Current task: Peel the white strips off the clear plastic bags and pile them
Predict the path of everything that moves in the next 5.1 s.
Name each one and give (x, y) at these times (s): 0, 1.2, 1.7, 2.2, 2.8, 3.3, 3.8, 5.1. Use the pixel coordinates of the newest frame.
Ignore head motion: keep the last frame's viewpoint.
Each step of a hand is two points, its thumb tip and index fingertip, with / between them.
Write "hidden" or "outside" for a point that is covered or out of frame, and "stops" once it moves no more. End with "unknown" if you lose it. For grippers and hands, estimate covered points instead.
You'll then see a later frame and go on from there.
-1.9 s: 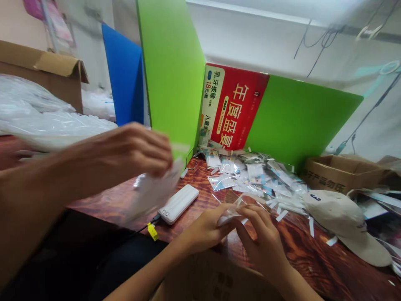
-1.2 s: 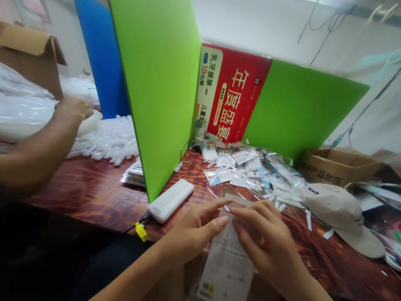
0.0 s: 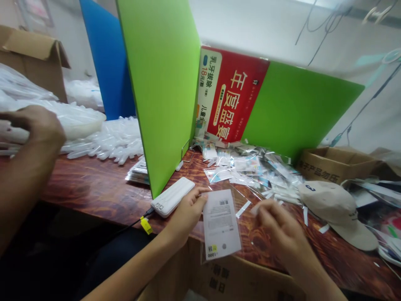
clear plastic bag with printed card: (221, 224) (217, 234) (204, 219) (210, 216) (215, 211) (215, 209) (214, 210) (221, 218)
white peel-off strip: (256, 209) (244, 253) (221, 284) hidden hidden hidden hidden hidden
left hand: (212, 195)/(213, 193) (213, 198)/(213, 197) (199, 187)/(198, 186) (204, 190)/(205, 187) (205, 190)/(211, 192) (205, 191)/(211, 193) (205, 192)/(211, 194) (211, 193)/(209, 191)
right hand: (260, 214)/(258, 224) (230, 227)/(224, 233) (221, 282)/(217, 288) outside outside outside outside (202, 268)/(209, 287)

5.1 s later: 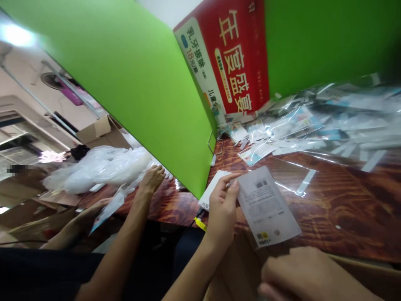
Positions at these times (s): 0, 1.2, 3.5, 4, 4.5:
clear plastic bag with printed card: (267, 207) (284, 253) hidden hidden hidden
left hand: (242, 180)/(241, 178) (253, 200)/(258, 201) outside/(120, 281) (105, 290)/(132, 260) (165, 245)/(157, 240)
right hand: (264, 265)/(281, 288) (316, 199)/(287, 194) (282, 289)/(263, 277) (110, 219)/(128, 201) (144, 198)/(134, 183)

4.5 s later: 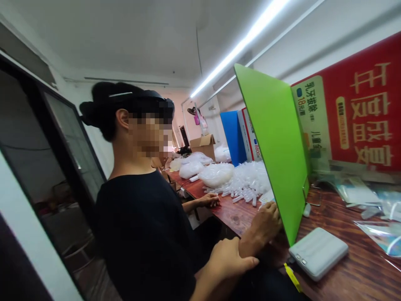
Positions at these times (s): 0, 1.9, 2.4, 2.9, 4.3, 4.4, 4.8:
left hand: (256, 263)/(242, 252) (227, 241)/(220, 233) (222, 247)/(217, 241) (281, 290)/(272, 256) outside unknown

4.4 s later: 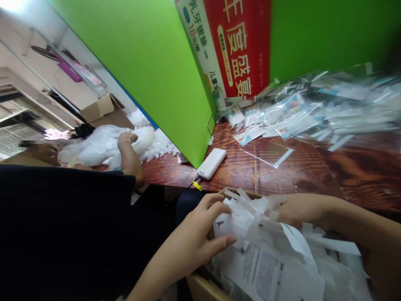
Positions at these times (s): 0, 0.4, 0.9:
clump of white strips and plastic: (288, 236) (287, 244) (281, 244)
clear plastic bag with printed card: (263, 268) (257, 276) (254, 275)
left hand: (233, 239)/(234, 221) (234, 246)/(232, 245) (231, 237)/(228, 239)
right hand: (257, 229)/(254, 239) (253, 228)/(242, 227) (251, 221)/(244, 222)

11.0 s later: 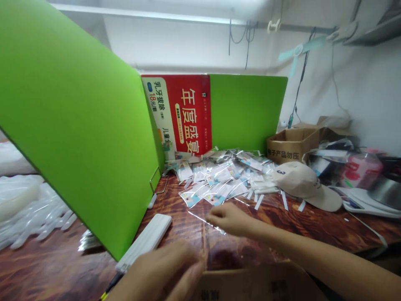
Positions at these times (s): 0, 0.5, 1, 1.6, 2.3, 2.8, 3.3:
clear plastic bag with printed card: (227, 176) (215, 174) (189, 211) (198, 207) (186, 220) (191, 276) (204, 274)
right hand: (209, 217)/(213, 225) (217, 173)/(220, 174) (187, 200)/(187, 209) (203, 229)/(184, 216) (198, 229)/(185, 223) (197, 226)/(190, 221) (207, 212)/(204, 219)

